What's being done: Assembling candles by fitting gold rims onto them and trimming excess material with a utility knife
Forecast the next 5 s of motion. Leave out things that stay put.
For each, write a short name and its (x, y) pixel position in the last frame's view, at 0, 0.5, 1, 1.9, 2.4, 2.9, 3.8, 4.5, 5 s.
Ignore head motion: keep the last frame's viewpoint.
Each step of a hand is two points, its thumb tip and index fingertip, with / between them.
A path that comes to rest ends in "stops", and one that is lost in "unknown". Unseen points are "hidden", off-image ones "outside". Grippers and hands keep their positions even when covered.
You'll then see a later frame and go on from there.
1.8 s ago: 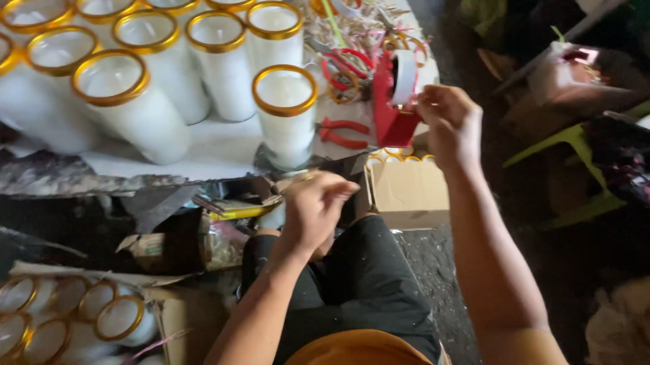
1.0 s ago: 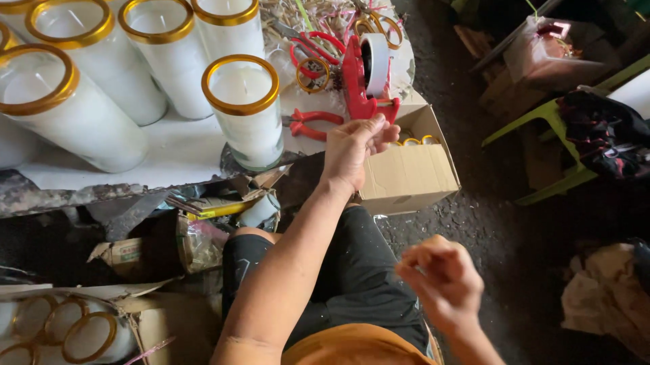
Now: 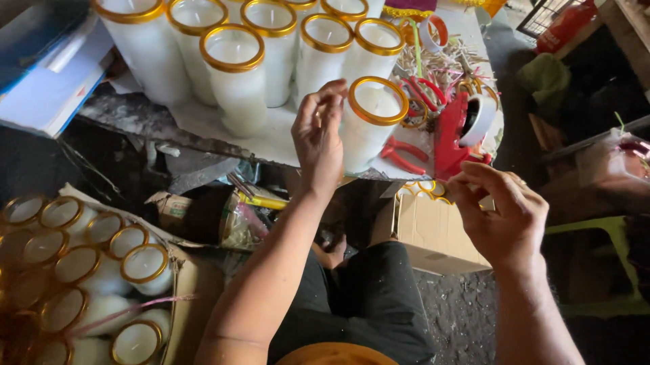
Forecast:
white glass candle with gold rim: (369, 124) (378, 118) (384, 118) (364, 135) (363, 133) (360, 137) (365, 118) stops
left hand: (337, 100)/(342, 93) (384, 142)/(357, 71) (409, 134)/(370, 72) (392, 158)/(355, 81) (378, 158)/(363, 84) (348, 161)/(360, 57) (371, 130)/(339, 65) (457, 149)/(479, 176) (473, 169)/(477, 176)
right hand: (453, 177)/(464, 173) (433, 199)/(443, 189) (453, 170)/(466, 179) (394, 144)/(398, 134) (415, 125)/(427, 124) (388, 135)/(383, 92) (471, 122)/(472, 109) (526, 263)/(577, 260) (442, 306)/(466, 300)

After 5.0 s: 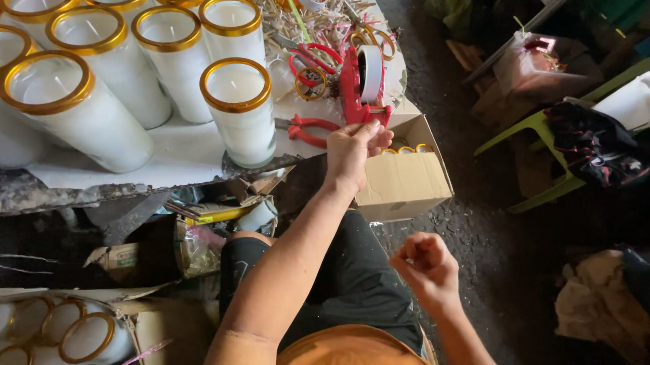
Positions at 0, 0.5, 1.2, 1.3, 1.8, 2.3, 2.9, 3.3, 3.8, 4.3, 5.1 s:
white glass candle with gold rim: (242, 112) (242, 112) (242, 112) (242, 112) (249, 101) (238, 117) (249, 115) (247, 115) (252, 112) (246, 114) (195, 95)
left hand: (378, 122)/(385, 127) (240, 135)/(242, 132) (201, 69)/(191, 76) (200, 65)/(189, 69) (282, 113)/(210, 79) (250, 142)/(227, 82) (274, 133)/(207, 65) (268, 135)/(211, 60) (244, 133)/(197, 58) (255, 124)/(205, 58) (209, 92)/(129, 47)
right hand: (392, 262)/(410, 248) (386, 183)/(399, 167) (346, 147)/(351, 137) (343, 151)/(349, 141) (308, 206)/(310, 205) (281, 84)/(265, 59) (296, 131)/(295, 126) (270, 96)/(288, 78) (282, 68)/(275, 54) (261, 66)/(252, 70) (278, 243)/(278, 244)

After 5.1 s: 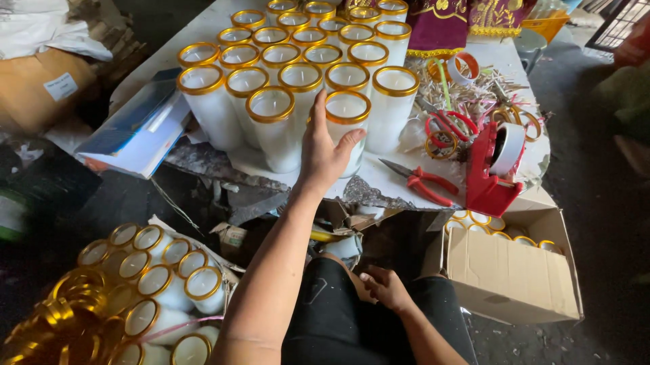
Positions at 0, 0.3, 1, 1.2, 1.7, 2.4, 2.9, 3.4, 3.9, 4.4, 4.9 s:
white glass candle with gold rim: (346, 130) (348, 124) (343, 162) stops
left hand: (361, 130)/(322, 90) (362, 129)/(320, 90) (329, 353)/(323, 324) (325, 349)/(321, 320) (322, 352)/(319, 325) (324, 349)/(319, 320) (325, 349)/(321, 321) (320, 347)/(319, 321) (321, 344)/(320, 318) (320, 350)/(320, 323) (321, 360)/(319, 332)
right hand: (361, 274)/(360, 275) (357, 277)/(359, 279) (354, 291)/(355, 285) (354, 291)/(354, 284) (353, 290)/(353, 287) (348, 290)/(350, 284) (332, 265)/(336, 251) (342, 244)/(342, 255) (372, 262)/(372, 269) (406, 285)/(419, 283) (392, 294)/(399, 277)

